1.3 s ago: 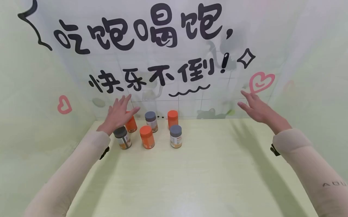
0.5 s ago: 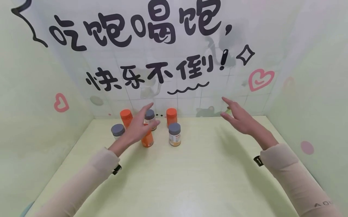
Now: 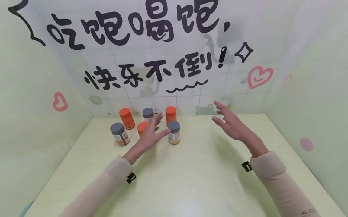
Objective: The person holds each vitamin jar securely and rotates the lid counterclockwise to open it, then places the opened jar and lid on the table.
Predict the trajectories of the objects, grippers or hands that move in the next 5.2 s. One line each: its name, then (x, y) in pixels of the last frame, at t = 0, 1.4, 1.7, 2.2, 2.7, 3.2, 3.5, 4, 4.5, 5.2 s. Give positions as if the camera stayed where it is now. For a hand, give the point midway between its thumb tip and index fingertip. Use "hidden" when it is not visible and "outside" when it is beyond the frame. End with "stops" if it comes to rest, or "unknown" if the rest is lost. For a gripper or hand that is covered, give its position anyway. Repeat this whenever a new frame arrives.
white-labeled gray vitamin jar: (174, 136) (175, 137) (177, 141) (183, 138) (182, 137) (184, 136) (186, 136) stops
gray lid with red interior: (174, 126) (174, 126) (179, 131) (188, 129) (188, 128) (190, 128) (192, 130) stops
left hand: (161, 120) (173, 129) (177, 132) (185, 134) (184, 132) (186, 134) (189, 136) (190, 138) (189, 136) (188, 140)
right hand: (208, 110) (195, 118) (192, 119) (192, 120) (191, 120) (187, 125) (185, 128) (184, 129) (185, 131) (181, 129)

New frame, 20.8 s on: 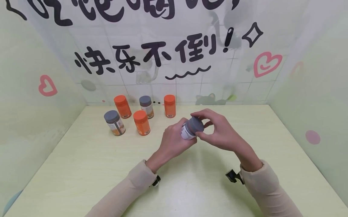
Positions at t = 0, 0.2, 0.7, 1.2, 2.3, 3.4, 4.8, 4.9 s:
white-labeled gray vitamin jar: (188, 132) (187, 132) (188, 130) (187, 128) (204, 123) (228, 118) stops
gray lid with red interior: (196, 125) (196, 124) (203, 120) (217, 112) (248, 102) (263, 100) (260, 101) (259, 102)
left hand: (188, 132) (188, 132) (188, 131) (191, 129) (210, 125) (229, 116) (209, 121) (207, 122)
right hand: (189, 124) (189, 124) (196, 119) (210, 112) (240, 101) (255, 98) (255, 101) (255, 102)

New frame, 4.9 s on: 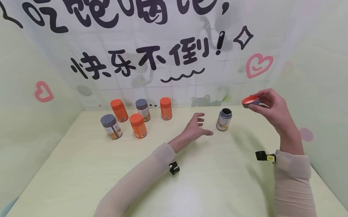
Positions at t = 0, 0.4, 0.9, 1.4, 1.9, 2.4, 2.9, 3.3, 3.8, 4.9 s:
gray lid with red interior: (251, 101) (250, 100) (249, 104) (246, 114) (241, 122) (238, 127) stops
orange vitamin jar: (139, 126) (139, 126) (139, 126) (139, 126) (139, 126) (138, 126) (138, 126) (139, 125) (139, 123) (150, 126)
left hand: (203, 122) (181, 120) (145, 116) (131, 113) (133, 118) (134, 121) (134, 123) unknown
right hand: (246, 101) (247, 102) (244, 107) (239, 113) (235, 121) (232, 126) (231, 127) (234, 123) (241, 114) (221, 104)

